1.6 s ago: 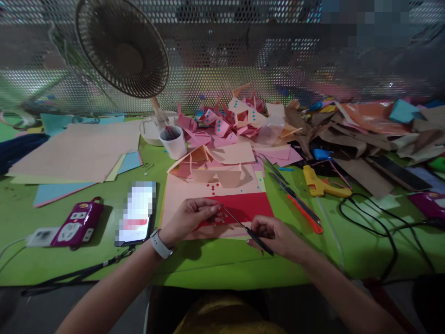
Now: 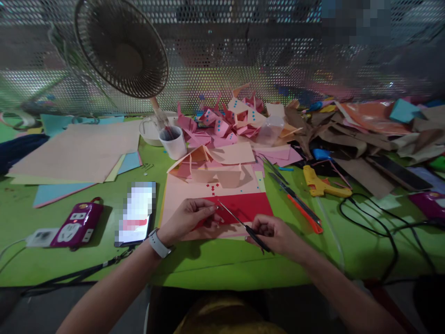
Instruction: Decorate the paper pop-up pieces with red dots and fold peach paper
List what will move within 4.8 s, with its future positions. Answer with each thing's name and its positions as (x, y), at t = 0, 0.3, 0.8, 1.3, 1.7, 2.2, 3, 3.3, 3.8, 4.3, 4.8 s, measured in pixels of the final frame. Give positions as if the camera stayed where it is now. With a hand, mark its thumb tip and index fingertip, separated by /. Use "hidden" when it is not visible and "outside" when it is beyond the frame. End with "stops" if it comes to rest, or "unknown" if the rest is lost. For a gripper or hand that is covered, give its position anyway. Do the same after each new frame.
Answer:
thin red paper strip: (209, 214) (209, 214) (207, 219) (207, 219) (207, 218) (206, 218) (205, 219) stops

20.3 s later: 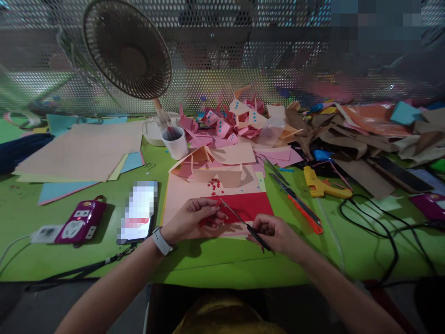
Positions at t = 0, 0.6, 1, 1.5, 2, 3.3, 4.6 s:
thin red paper strip: (213, 214) (215, 210) (217, 211) (218, 211) stops

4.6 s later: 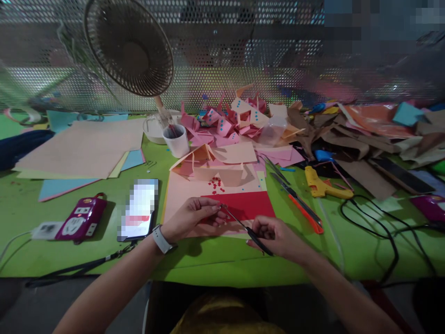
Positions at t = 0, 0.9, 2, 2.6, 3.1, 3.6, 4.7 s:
black-handled scissors: (249, 230) (248, 228) (250, 230) (249, 229) (248, 228) (253, 220) (270, 193)
left hand: (220, 207)/(223, 208) (221, 207)/(224, 208) (220, 206)/(223, 207) (220, 206)/(224, 208) (221, 206)/(223, 208) (213, 197)/(215, 198) (229, 128)/(225, 135)
right hand: (243, 244)/(256, 237) (243, 242)/(256, 237) (244, 240)/(255, 236) (243, 242)/(256, 237) (243, 243)/(256, 237) (248, 235)/(258, 228) (275, 200)/(277, 201)

